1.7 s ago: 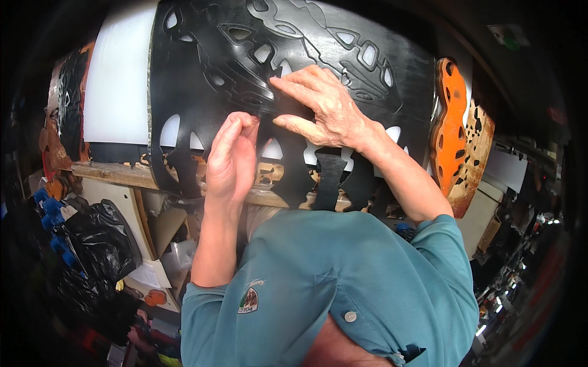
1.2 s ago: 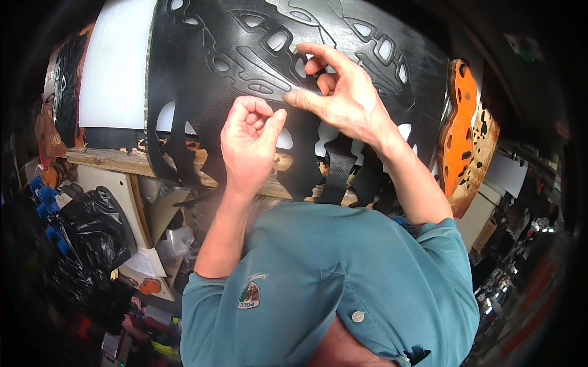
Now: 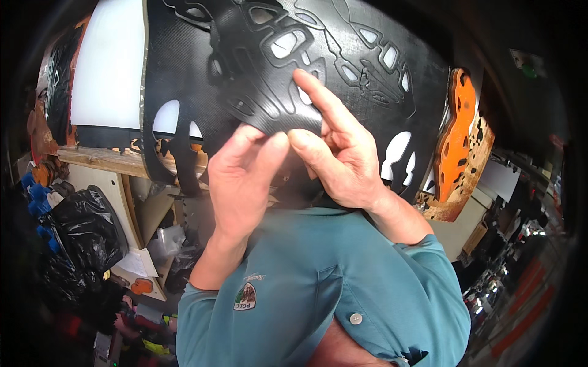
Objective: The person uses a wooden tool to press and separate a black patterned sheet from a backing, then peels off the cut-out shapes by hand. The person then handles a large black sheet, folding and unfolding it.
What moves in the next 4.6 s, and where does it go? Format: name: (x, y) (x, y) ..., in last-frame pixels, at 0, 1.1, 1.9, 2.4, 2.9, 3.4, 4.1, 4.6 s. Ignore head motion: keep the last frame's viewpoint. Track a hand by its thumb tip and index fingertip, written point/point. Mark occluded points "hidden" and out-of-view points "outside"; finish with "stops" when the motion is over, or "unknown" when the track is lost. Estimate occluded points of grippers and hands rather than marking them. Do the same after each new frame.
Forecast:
black patterned cut-out piece: (262, 64) (238, 64) (225, 64) (218, 66) (229, 63) (212, 86) (201, 75) (200, 73)
left hand: (276, 137)/(282, 133) (257, 130)/(254, 128) (240, 128)/(237, 125) (242, 136)/(243, 132) (267, 147)/(263, 141) (221, 155)/(228, 138) (234, 150)/(236, 133) (238, 145)/(233, 145)
right hand: (291, 141)/(294, 79) (272, 114)/(257, 91) (256, 109)/(247, 95) (256, 122)/(247, 107) (259, 41)/(268, 34) outside (264, 135)/(249, 116) (255, 122)/(247, 106)

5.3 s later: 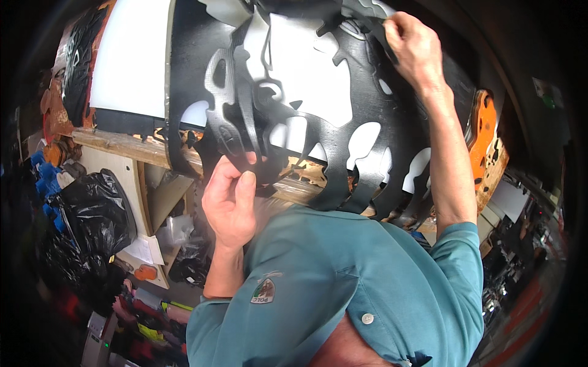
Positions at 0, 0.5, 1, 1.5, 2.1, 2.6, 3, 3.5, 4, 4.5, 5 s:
black patterned cut-out piece: (241, 101) (242, 76) (263, 73) (252, 92) (278, 49) (511, 229) (485, 138) (425, 75) (411, 72) (414, 66) (420, 66)
black patterned cut-out piece: (372, 46) (372, 46) (372, 46) (372, 46) (372, 46) (372, 46) (372, 46) (372, 46) (372, 46) (372, 46) (380, 55)
left hand: (247, 170)/(253, 161) (259, 162)/(247, 130) (265, 157)/(266, 134) (254, 165)/(249, 149) (189, 58)/(191, 32) (207, 6)/outside (256, 69)/(262, 46) (381, 152)/(372, 138) (381, 149)/(389, 148) (380, 134)/(386, 129) (394, 133)/(398, 140)
right hand: (381, 19)/(385, 19) (269, 145)/(243, 109) (289, 138)/(276, 124) (357, 63)/(358, 67) (320, 127)/(314, 107) (523, 222)/(524, 200) (525, 158)/(518, 139) (444, 115)/(446, 100) (424, 115)/(430, 106) (420, 117)/(428, 107) (413, 128)/(421, 107)

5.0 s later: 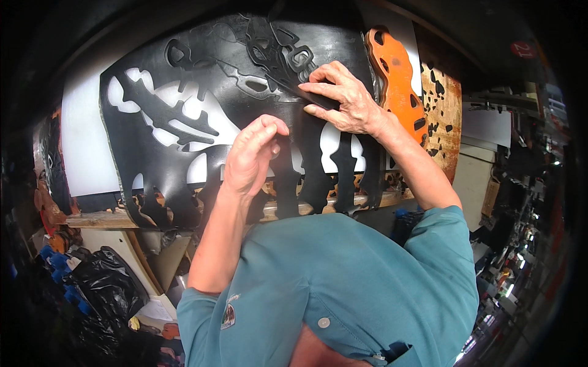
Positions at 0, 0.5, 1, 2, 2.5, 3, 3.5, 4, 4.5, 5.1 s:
black patterned cut-out piece: (283, 53) (279, 62) (286, 67) (278, 85) (276, 90) (298, 84) (292, 94) (290, 88) (280, 99) (246, 118)
black patterned cut-out piece: (248, 66) (253, 79) (271, 37) (259, 63) (256, 59) (280, 38) (279, 55) (284, 59) (278, 69) (270, 86)
left hand: (272, 126)/(282, 130) (276, 137)/(282, 132) (278, 170)/(272, 146) (258, 98)/(259, 102) (171, 103)/(192, 109) (114, 135)/(127, 130) (243, 114)/(235, 92) (230, 79)/(222, 58) (234, 95)/(247, 65) (256, 130)/(236, 115)
right hand: (309, 110)/(304, 88) (308, 100)/(314, 94) (318, 35)/(303, 54) (302, 82)/(279, 90) (313, 68)/(289, 82) (369, 57)/(346, 67) (347, 75)/(313, 76) (328, 103)/(305, 95) (313, 100)/(292, 100) (289, 120)/(282, 122)

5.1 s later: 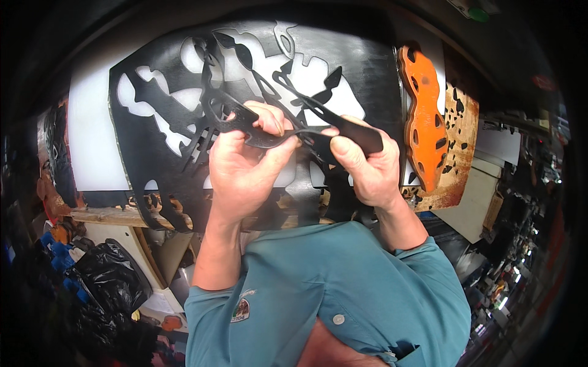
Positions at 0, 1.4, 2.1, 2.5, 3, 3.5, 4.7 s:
black patterned cut-out piece: (285, 133) (444, 110) (435, 121) (263, 150) (274, 156) (283, 150) hidden
black patterned cut-out piece: (322, 108) (440, 76) (432, 104) (274, 132) (276, 140) (285, 133) hidden
black sheet with cut-out holes: (259, 142) (263, 125) (256, 131) stops
left hand: (293, 145)/(275, 131) (221, 62)/(221, 48) (296, 163)/(314, 130) (250, 189)/(270, 174) (251, 199)/(278, 192) (260, 204)/(287, 195) unknown
right hand: (331, 142)/(320, 141) (492, 121)/(481, 112) (423, 169)/(435, 137) (323, 167)/(319, 149) (279, 227)/(269, 201) (291, 229)/(287, 204) (353, 117)/(348, 122)

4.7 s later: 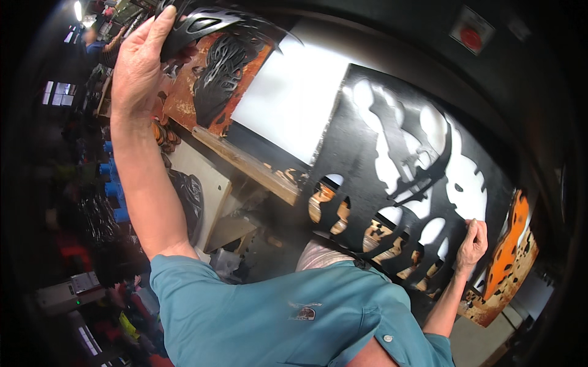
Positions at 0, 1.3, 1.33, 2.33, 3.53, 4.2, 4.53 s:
black patterned cut-out piece: (216, 23) (226, 72) (226, 72) (226, 72) (226, 72) hidden hidden
black patterned cut-out piece: (221, 23) (229, 70) (229, 70) (229, 70) (229, 70) hidden hidden
black sheet with cut-out holes: (409, 183) (409, 183) (409, 183) (370, 186) (296, 217) (328, 284) (327, 323)
left hand: (165, 16)/(185, 28) (333, 125)/(314, 101) (330, 124)/(311, 100) (240, 181)/(244, 180) (248, 223)/(241, 225) outside/(306, 358) outside
right hand: (474, 222)/(468, 223) (485, 229)/(498, 225) (487, 235)/(504, 231) (514, 253)/(520, 247) (374, 271)/(412, 267) (366, 292)/(377, 285) (377, 319)/(382, 310)

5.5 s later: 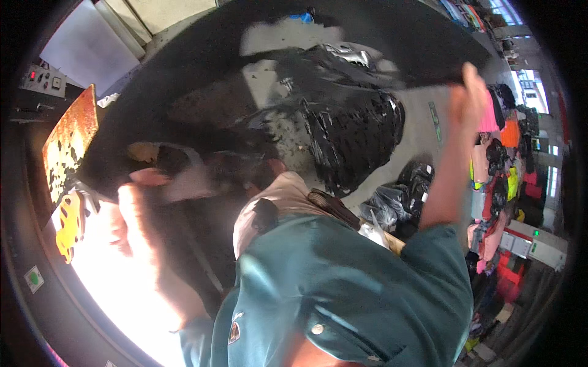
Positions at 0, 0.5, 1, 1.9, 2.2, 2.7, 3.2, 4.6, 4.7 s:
black sheet with cut-out holes: (266, 92) (458, 161) (470, 152) (338, 90) (338, 90) (338, 90) (338, 90) hidden hidden
left hand: (133, 185)/(149, 182) (453, 204)/(433, 202) (451, 108)/(452, 122) (256, 43)/(257, 49) (234, 4)/(236, 10) (220, 3)/(214, 10) outside/(210, 8) outside outside

